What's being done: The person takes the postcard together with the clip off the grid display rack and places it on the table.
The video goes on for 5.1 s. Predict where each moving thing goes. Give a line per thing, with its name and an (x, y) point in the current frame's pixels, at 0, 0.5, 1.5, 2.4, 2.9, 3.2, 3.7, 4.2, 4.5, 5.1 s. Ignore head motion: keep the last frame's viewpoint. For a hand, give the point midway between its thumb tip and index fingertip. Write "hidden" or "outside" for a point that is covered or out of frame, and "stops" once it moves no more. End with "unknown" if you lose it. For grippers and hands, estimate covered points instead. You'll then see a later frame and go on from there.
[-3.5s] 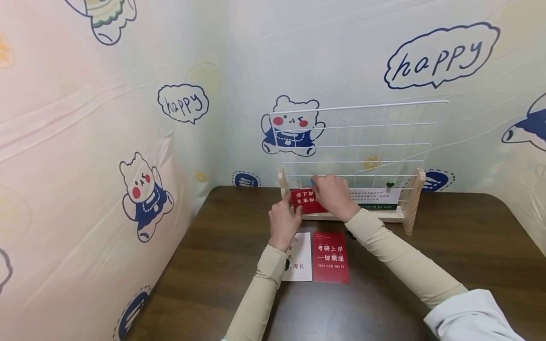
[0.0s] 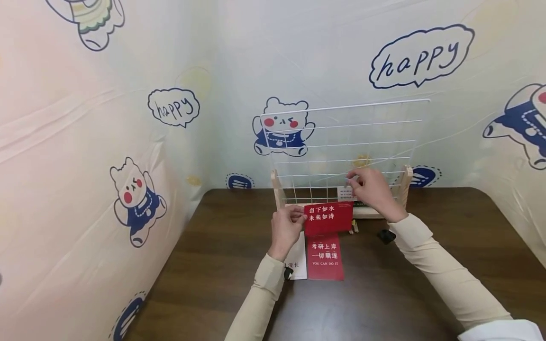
red postcard with two lines of white text: (328, 218) (342, 225) (362, 236) (373, 247) stops
small clip with blue decoration: (350, 181) (362, 192) (368, 205) (367, 219) (365, 221) stops
left hand: (298, 213) (312, 218) (331, 229) (339, 239) (340, 244) (340, 244) (340, 243) (339, 238) (337, 229) (334, 211)
right hand: (340, 180) (353, 191) (361, 203) (360, 217) (357, 218) (357, 219) (357, 220) (358, 218) (358, 215) (359, 209)

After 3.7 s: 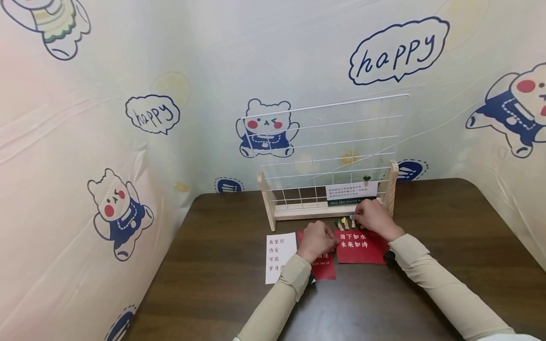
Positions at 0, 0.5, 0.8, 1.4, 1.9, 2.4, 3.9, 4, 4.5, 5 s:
left hand: (330, 243) (328, 237) (326, 228) (323, 210) (320, 202) (320, 197) (320, 190) stops
right hand: (347, 218) (347, 216) (347, 213) (348, 207) (351, 198) (353, 187) (357, 178) stops

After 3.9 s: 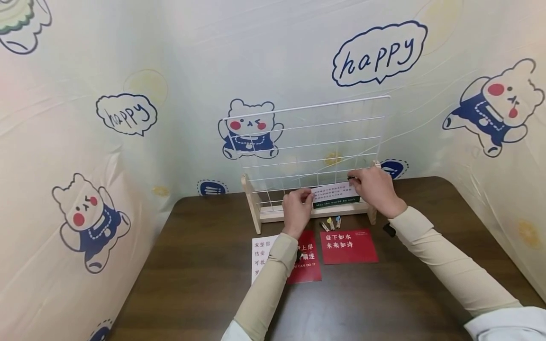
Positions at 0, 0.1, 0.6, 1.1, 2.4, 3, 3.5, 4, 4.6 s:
white and green postcard: (336, 194) (336, 194) (336, 194) (336, 197) (338, 215) (343, 228) (349, 241) (348, 251) (353, 269)
small clip with green heart: (352, 179) (351, 179) (352, 180) (354, 180) (376, 187) (380, 203) (383, 213) (381, 220) (379, 231)
left hand: (305, 191) (306, 191) (305, 191) (305, 193) (305, 209) (310, 221) (316, 234) (315, 244) (317, 255)
right hand: (342, 179) (342, 179) (343, 179) (346, 179) (368, 187) (375, 201) (376, 210) (373, 216) (370, 226)

